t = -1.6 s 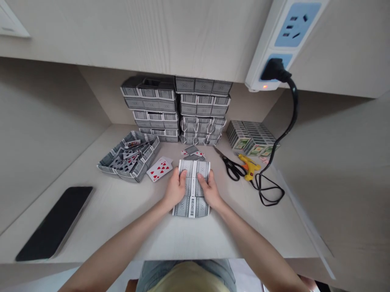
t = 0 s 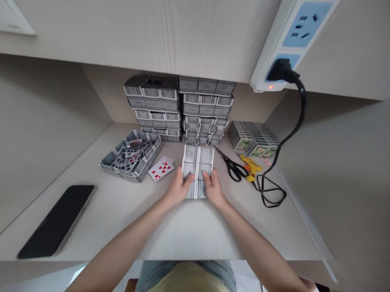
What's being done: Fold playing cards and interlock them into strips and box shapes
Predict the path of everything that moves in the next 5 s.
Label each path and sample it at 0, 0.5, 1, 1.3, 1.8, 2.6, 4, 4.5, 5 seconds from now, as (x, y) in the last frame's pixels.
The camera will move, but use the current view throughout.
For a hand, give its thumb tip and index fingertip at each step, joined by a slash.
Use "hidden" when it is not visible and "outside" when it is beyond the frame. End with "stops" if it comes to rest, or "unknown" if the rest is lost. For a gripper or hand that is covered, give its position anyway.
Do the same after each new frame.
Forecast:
flat panel of interlocked grey-backed cards: (197, 172) (197, 170) (203, 164) (192, 174) (196, 186) (193, 175) (195, 191) (180, 178) (183, 180)
left hand: (194, 176)/(190, 169) (192, 181)/(190, 167) (186, 169)/(186, 167) (175, 160)/(177, 165) (186, 170)/(182, 172) (180, 169)/(176, 162) (192, 177)/(188, 170) (175, 169)/(174, 172) (177, 161)/(182, 156)
right hand: (204, 173)/(205, 170) (198, 181)/(205, 170) (216, 168)/(220, 161) (213, 171)/(210, 166) (203, 179)/(201, 174) (208, 178)/(207, 170) (206, 168)/(201, 167) (201, 181)/(194, 174) (202, 178)/(204, 169)

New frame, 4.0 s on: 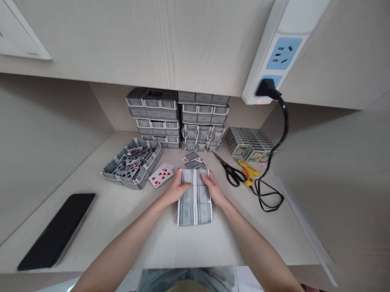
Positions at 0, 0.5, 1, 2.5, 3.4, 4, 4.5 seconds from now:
flat panel of interlocked grey-backed cards: (195, 196) (181, 185) (184, 186) (194, 184) (195, 173) (194, 189) (196, 187)
left hand: (192, 183)/(188, 176) (175, 175)/(174, 178) (177, 168)/(182, 163) (190, 179)/(188, 176) (173, 164)/(179, 162) (186, 176)/(185, 179) (187, 176)/(187, 175)
right hand: (205, 174)/(201, 173) (200, 186)/(194, 179) (201, 184)/(203, 174) (205, 179)/(202, 176) (205, 181)/(203, 171) (204, 176)/(200, 174) (203, 176)/(202, 173)

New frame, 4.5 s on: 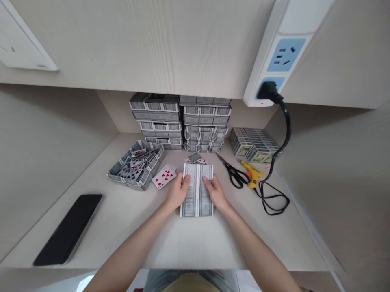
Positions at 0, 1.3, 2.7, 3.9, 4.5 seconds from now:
flat panel of interlocked grey-backed cards: (197, 190) (187, 212) stops
pair of red heart playing cards: (164, 176) (171, 174) (198, 181) (200, 179) (196, 186)
left hand: (189, 178)/(189, 178) (172, 181)/(173, 169) (195, 190)/(196, 175) (191, 180)/(188, 173) (194, 184)/(193, 183)
right hand: (205, 179)/(205, 175) (200, 188)/(198, 186) (205, 180)/(205, 182) (203, 181)/(204, 183) (200, 184)/(200, 190)

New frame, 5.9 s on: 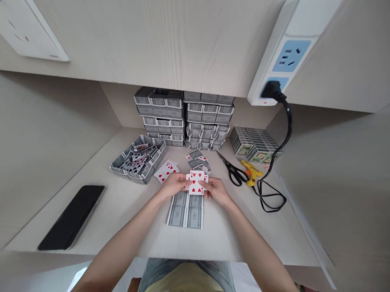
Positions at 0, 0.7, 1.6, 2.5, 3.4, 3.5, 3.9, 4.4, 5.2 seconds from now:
left hand: (196, 184)/(195, 181) (196, 184)/(196, 181) (190, 179)/(193, 180) (196, 183)/(194, 183) (191, 177)/(189, 186) (191, 177)/(189, 186) (189, 175)/(186, 186) (191, 176)/(190, 182) (195, 175)/(197, 176)
right hand: (200, 182)/(201, 187) (200, 182)/(201, 187) (202, 182)/(201, 187) (199, 184)/(199, 191) (197, 185)/(198, 193) (197, 185)/(198, 193) (197, 183)/(193, 186) (199, 182)/(195, 183) (211, 174)/(197, 177)

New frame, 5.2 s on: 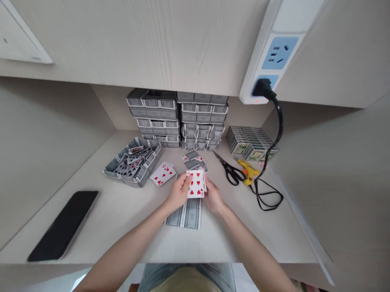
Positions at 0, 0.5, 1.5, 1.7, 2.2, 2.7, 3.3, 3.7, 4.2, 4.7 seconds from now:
pair of red heart playing cards: (196, 184) (196, 186) (195, 186) (194, 186) (194, 188) (193, 191) (192, 198) (192, 197) (191, 195) (191, 200)
left hand: (192, 176)/(194, 177) (194, 181)/(194, 186) (190, 178)/(193, 175) (190, 179)/(192, 175) (189, 179)/(190, 180) (188, 180)/(191, 181) (187, 185)/(191, 188) (191, 185)/(192, 183) (194, 182)/(189, 191) (196, 185)/(188, 194)
right hand: (207, 174)/(193, 178) (201, 179)/(197, 190) (202, 180)/(201, 179) (202, 180)/(201, 179) (200, 181)/(200, 180) (200, 183)/(200, 183) (197, 182)/(196, 186) (196, 186)/(197, 190) (196, 186)/(196, 188) (194, 188)/(197, 191)

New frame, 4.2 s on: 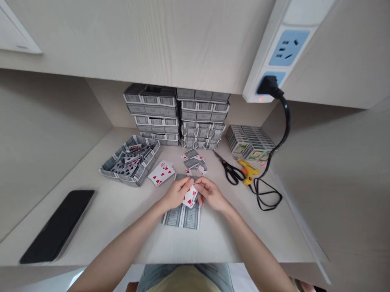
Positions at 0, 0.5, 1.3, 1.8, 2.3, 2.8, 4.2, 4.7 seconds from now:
pair of red heart playing cards: (191, 195) (190, 200) (193, 181) (193, 183) (192, 187) (191, 183) (187, 190) (189, 196)
left hand: (193, 182)/(189, 190) (195, 185)/(187, 193) (192, 180)/(185, 181) (192, 181)/(187, 183) (191, 179)/(191, 182) (187, 176)/(190, 173) (183, 181)/(185, 183) (189, 186)/(187, 191)
right hand: (195, 186)/(196, 188) (193, 188)/(197, 191) (200, 178)/(202, 181) (201, 179)/(201, 181) (196, 185)/(194, 181) (194, 182)/(197, 181) (198, 181)/(193, 183) (193, 186)/(189, 193)

